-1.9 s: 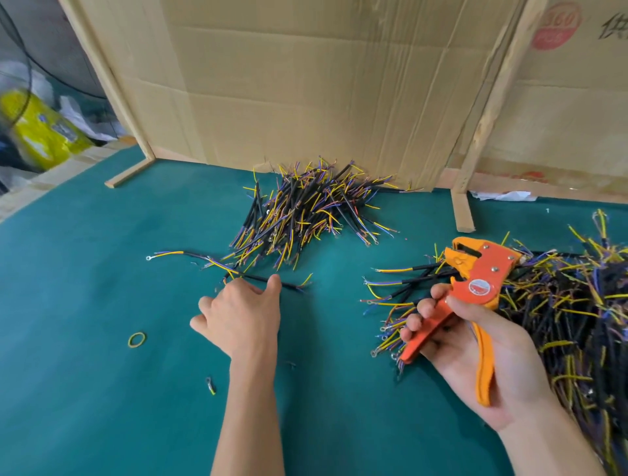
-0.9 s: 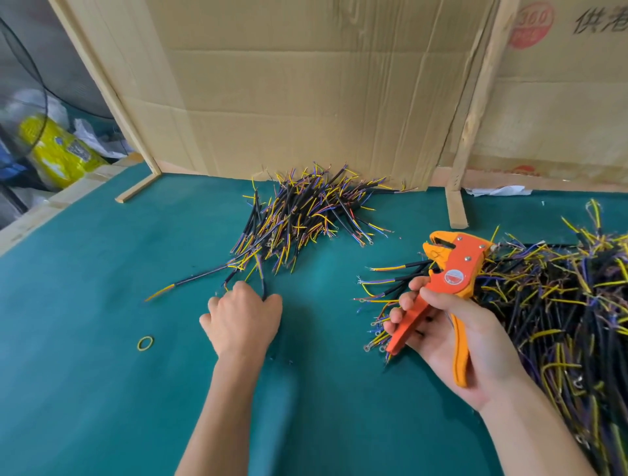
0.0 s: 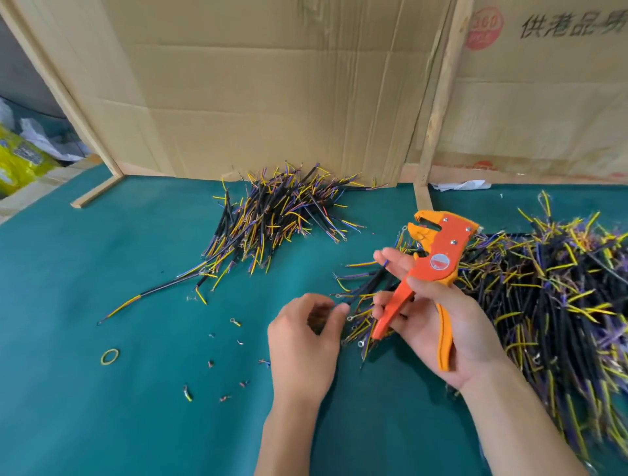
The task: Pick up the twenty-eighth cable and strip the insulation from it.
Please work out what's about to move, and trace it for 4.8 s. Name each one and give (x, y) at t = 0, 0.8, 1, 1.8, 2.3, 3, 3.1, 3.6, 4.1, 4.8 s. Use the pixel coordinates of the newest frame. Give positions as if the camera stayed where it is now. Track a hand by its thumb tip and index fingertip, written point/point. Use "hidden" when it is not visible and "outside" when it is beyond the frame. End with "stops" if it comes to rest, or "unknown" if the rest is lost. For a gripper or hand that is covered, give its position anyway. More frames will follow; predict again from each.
orange wire stripper: (438, 263) (422, 279) (417, 284) (387, 284) (376, 296) (370, 296) (367, 297) (363, 299) (378, 314) (379, 313)
black cable with colored wires: (365, 291) (291, 317) (301, 321) (331, 341) (315, 353) (322, 366) (323, 365) (319, 373) (323, 387) (326, 391)
left hand: (344, 304)/(338, 308) (266, 281)/(272, 280) (283, 280)/(289, 279) (334, 288)/(334, 287) (316, 286)/(318, 277) (324, 286)/(325, 278) (322, 285)/(323, 278) (314, 287)/(320, 280) (318, 286)/(323, 277) (333, 291)/(340, 282)

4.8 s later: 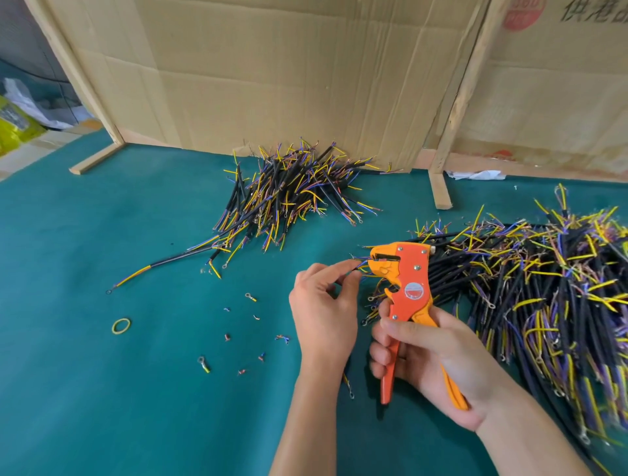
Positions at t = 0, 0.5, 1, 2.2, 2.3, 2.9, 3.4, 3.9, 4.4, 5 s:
orange wire stripper: (412, 292) (424, 288) (428, 296) (442, 285) (439, 285) (433, 287) (431, 287) (419, 303) (425, 300) (444, 289)
black cable with colored wires: (346, 368) (351, 363) (338, 367) (388, 340) (387, 340) (371, 339) (366, 336) (360, 349) (355, 350) (372, 337)
left hand: (355, 270)/(364, 261) (356, 272)/(365, 268) (350, 266)/(356, 281) (378, 287)/(380, 287) (378, 285)/(380, 288) (360, 273)/(364, 281) (353, 270)/(359, 274) (353, 272)/(361, 278) (355, 271)/(363, 276) (285, 274)/(293, 257)
right hand: (377, 332)/(372, 316) (386, 316)/(392, 319) (399, 334)/(385, 318) (406, 319)/(383, 287) (404, 320)/(380, 287) (406, 326)/(378, 282) (407, 324)/(379, 285) (397, 338)/(366, 320) (399, 304)/(398, 330) (422, 324)/(392, 298)

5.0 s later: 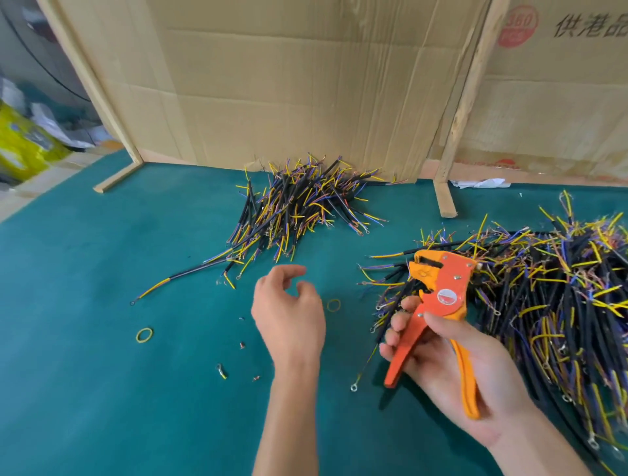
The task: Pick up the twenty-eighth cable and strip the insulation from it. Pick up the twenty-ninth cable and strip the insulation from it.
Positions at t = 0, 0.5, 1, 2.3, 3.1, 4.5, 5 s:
orange wire stripper: (446, 297) (402, 308) (457, 289) (446, 302) (439, 306) (477, 299) (443, 304)
black cable with colored wires: (190, 271) (203, 267) (355, 293) (369, 287) (376, 292) (396, 291) (379, 309)
left hand: (296, 284)/(303, 268) (183, 277)/(182, 279) (342, 305)/(343, 310) (367, 291)/(369, 285) (375, 294)/(382, 285) (385, 301)/(409, 282) (243, 248)/(247, 236)
right hand: (424, 330)/(397, 306) (381, 359)/(357, 318) (443, 325)/(394, 287) (426, 312)/(396, 292) (417, 302)/(416, 336) (439, 312)/(427, 307) (419, 336)/(395, 315)

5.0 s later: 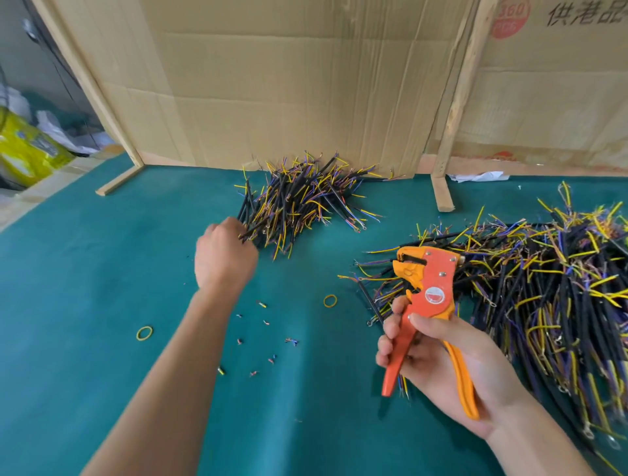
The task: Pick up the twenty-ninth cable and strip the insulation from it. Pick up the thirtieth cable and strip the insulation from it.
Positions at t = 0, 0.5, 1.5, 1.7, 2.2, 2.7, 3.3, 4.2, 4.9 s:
orange wire stripper: (434, 295) (431, 295) (459, 285) (452, 286) (440, 292) (453, 290) (443, 295) (439, 300) (437, 310)
black cable with colored wires: (249, 234) (241, 242) (393, 339) (399, 348) (390, 360) (384, 318) (377, 317) (385, 336) (380, 331)
left hand: (240, 246)/(244, 235) (250, 243)/(259, 250) (371, 405)/(360, 404) (378, 329)/(373, 317) (387, 303)/(399, 291) (379, 296)/(387, 300) (351, 281)/(360, 292) (360, 286)/(370, 290) (352, 292)/(364, 287)
right hand: (408, 327)/(388, 308) (404, 325)/(385, 308) (441, 308)/(395, 285) (435, 309)/(388, 287) (422, 321)/(379, 288) (432, 315)/(397, 284) (419, 316)/(388, 297) (416, 304)/(395, 317) (417, 355)/(390, 331)

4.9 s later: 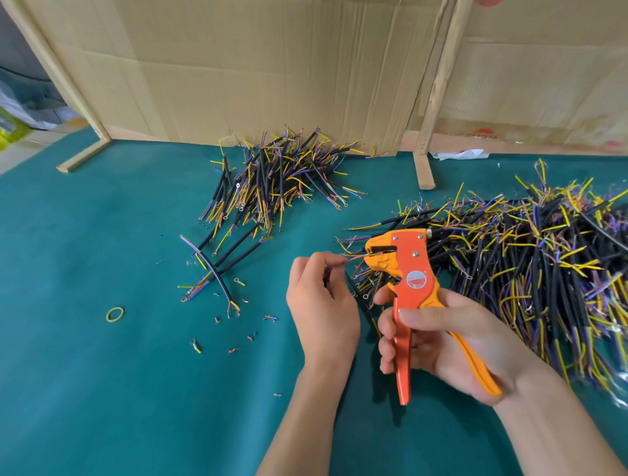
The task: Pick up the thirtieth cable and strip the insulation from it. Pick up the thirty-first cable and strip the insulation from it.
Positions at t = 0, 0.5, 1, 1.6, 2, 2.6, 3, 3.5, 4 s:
orange wire stripper: (415, 281) (431, 267) (395, 273) (404, 266) (440, 252) (423, 258) (426, 265) (413, 274) (419, 270)
black cable with colored wires: (359, 304) (350, 286) (368, 343) stops
black cable with colored wires: (212, 269) (212, 269) (205, 256) (251, 233) (345, 251) (359, 253) (352, 253) stops
left hand: (332, 268)/(344, 262) (350, 270)/(363, 260) (232, 273)/(235, 254) (246, 237)/(247, 236) (331, 266)/(339, 254) (364, 257)/(375, 260) (346, 261)/(356, 248) (345, 265)/(357, 252) (349, 267)/(358, 254)
right hand: (394, 325)/(370, 303) (394, 277)/(395, 288) (384, 308)/(346, 290) (387, 298)/(353, 276) (415, 279)/(384, 248) (399, 284)/(377, 248) (402, 284)/(377, 259) (389, 304)/(363, 290) (381, 291)/(365, 284)

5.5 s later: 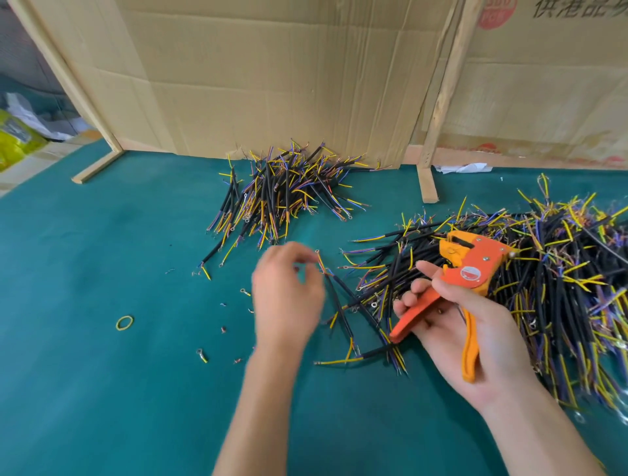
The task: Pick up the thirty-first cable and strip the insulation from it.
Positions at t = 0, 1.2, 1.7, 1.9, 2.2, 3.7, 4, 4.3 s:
orange wire stripper: (469, 275) (434, 275) (448, 273) (419, 287) (427, 283) (443, 286) (435, 284) (433, 283)
black cable with colored wires: (278, 247) (329, 243) (314, 250) (311, 235) (323, 235) (358, 276) (361, 269) (361, 268)
left hand: (312, 268)/(318, 260) (364, 262)/(355, 266) (361, 266)/(365, 268) (343, 257)/(355, 272) (346, 273)/(352, 263) (365, 275)/(369, 258) (364, 273)/(368, 272) (363, 273)/(367, 271)
right hand: (432, 286)/(411, 261) (404, 304)/(378, 279) (424, 296)/(390, 270) (397, 320)/(365, 298) (406, 316)/(375, 294) (412, 307)/(382, 300) (396, 297)/(372, 298) (388, 301)/(374, 298)

